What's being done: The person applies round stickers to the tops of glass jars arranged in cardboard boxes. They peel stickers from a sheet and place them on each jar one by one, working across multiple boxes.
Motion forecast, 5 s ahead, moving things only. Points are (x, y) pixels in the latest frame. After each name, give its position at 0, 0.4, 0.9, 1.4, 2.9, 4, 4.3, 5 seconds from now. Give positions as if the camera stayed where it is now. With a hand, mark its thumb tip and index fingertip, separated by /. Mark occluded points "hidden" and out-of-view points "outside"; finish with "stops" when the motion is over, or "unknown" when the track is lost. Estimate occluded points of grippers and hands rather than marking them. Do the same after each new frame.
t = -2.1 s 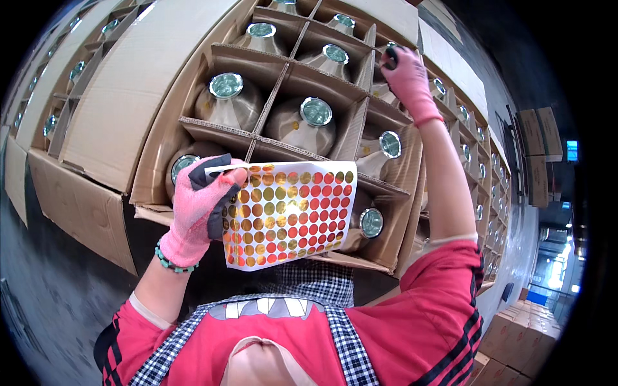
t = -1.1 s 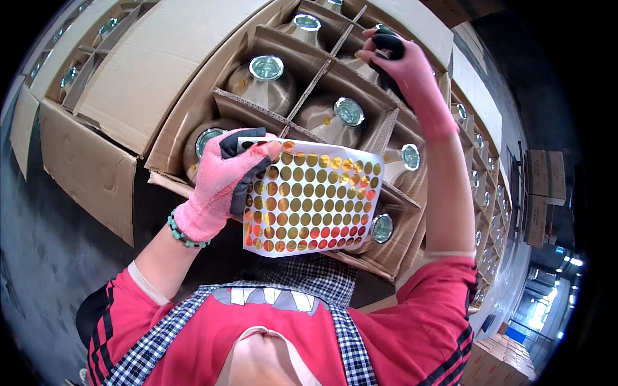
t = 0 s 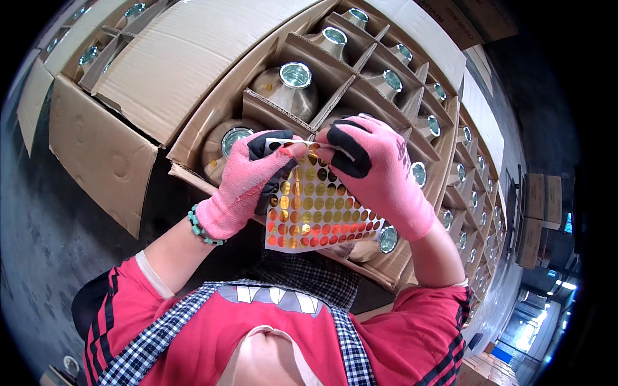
sheet of round holographic stickers: (317, 201) (312, 201) (329, 203) (330, 200) (320, 197) (332, 192) (318, 187) (314, 188)
left hand: (301, 150)/(303, 147) (296, 145)/(301, 148) (313, 156)/(311, 157) (308, 149)/(310, 153) (270, 137)/(274, 143) (273, 144)/(277, 145) (282, 134)/(290, 138) (301, 148)/(308, 138)
right hand: (329, 160)/(331, 143) (331, 149)/(333, 137) (316, 42)/(320, 36) (328, 28)/(331, 17) (317, 149)/(320, 135) (438, 71)/(445, 68) (317, 146)/(328, 131) (320, 138)/(323, 129)

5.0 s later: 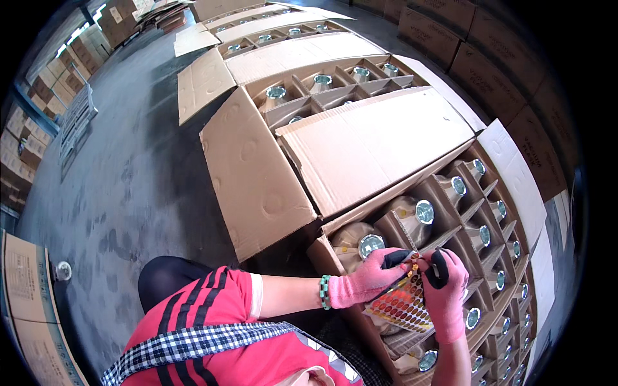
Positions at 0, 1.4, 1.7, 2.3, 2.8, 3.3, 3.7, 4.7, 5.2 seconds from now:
sheet of round holographic stickers: (404, 297) (409, 306) (411, 304) (405, 294) (405, 301) (411, 297) (411, 306) (411, 304) (326, 172)
left hand: (409, 267)/(415, 262) (397, 277)/(396, 278) (399, 276)/(400, 276) (401, 259)/(405, 255) (398, 266)/(406, 262) (398, 261)/(403, 261) (395, 277)/(395, 279) (399, 271)/(403, 273) (291, 141)/(299, 147)
right hand: (424, 266)/(429, 261) (488, 204)/(491, 201) (495, 203)/(495, 193) (419, 269)/(424, 264) (416, 272)/(422, 269) (446, 243)/(450, 236) (475, 165)/(478, 164) (480, 171)/(502, 162) (477, 303)/(494, 278)

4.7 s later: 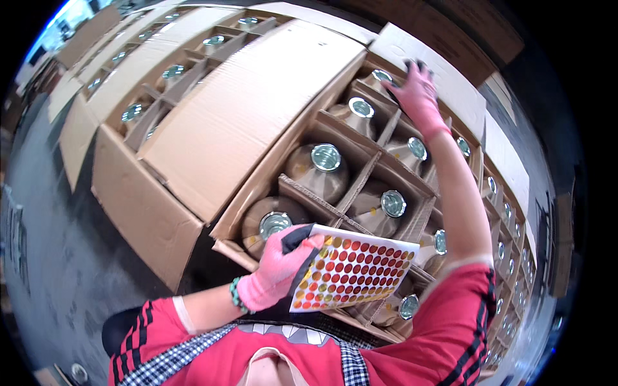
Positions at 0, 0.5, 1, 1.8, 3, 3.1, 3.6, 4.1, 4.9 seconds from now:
sheet of round holographic stickers: (352, 270) (195, 170) (170, 166) (156, 265) (207, 282) (185, 257) (106, 165) (88, 138) (97, 126)
cardboard box side flap: (246, 111) (246, 111) (246, 111) (337, 120) (349, 150) (349, 152) (355, 149) (380, 149) (380, 149)
left hand: (319, 241)/(326, 239) (144, 161)/(157, 161) (139, 131)/(146, 140) (162, 245)/(171, 244) (222, 259)/(231, 253) (176, 217)/(193, 207) (87, 141)/(92, 141) (78, 122)/(89, 115) (99, 111)/(113, 103)
right hand: (384, 81)/(408, 62) (437, 238)/(449, 200) (357, 192)/(369, 112) (164, 204)/(171, 170) (296, 269)/(312, 248) (286, 263)/(316, 254) (203, 257)/(235, 216) (215, 228)/(219, 216) (94, 124)/(98, 125)

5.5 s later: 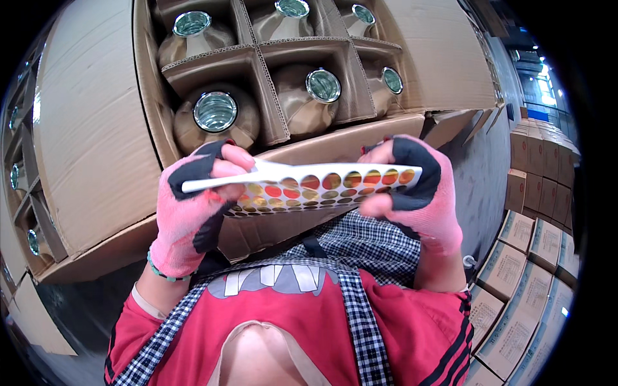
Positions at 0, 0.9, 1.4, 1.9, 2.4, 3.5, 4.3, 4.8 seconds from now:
sheet of round holographic stickers: (309, 188) (305, 212) (305, 211) (296, 206) (298, 205) (282, 203) (287, 235) (269, 217)
left hand: (240, 193)/(246, 181) (219, 188)/(232, 167) (219, 192)/(232, 169) (223, 179)/(230, 158) (221, 178)/(227, 160) (207, 173)/(215, 155) (245, 206)/(252, 187) (205, 198)/(212, 170)
right hand: (359, 212)/(369, 174) (379, 168)/(375, 152) (387, 158)/(391, 140) (404, 143)/(414, 135) (377, 96)/(379, 85) (352, 141)/(350, 120) (320, 100)/(314, 88) (330, 151)/(342, 129)

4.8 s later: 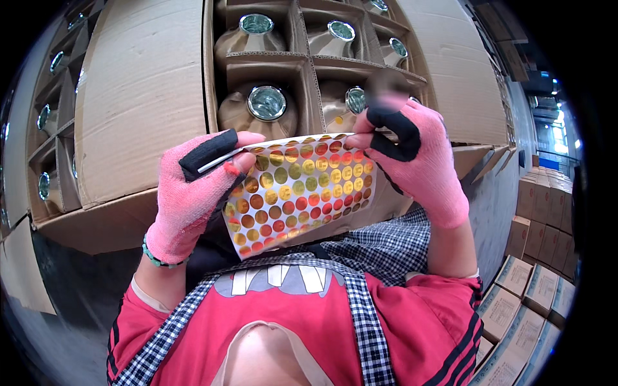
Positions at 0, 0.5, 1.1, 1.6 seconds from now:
sheet of round holographic stickers: (299, 191) (288, 185) (288, 196) (317, 238)
left hand: (249, 162)/(257, 143) (234, 141)/(240, 132) (250, 157)/(252, 146) (295, 229)/(314, 214)
right hand: (356, 147)/(368, 130) (362, 147)/(357, 129) (366, 122)/(379, 105) (263, 126)/(252, 115)

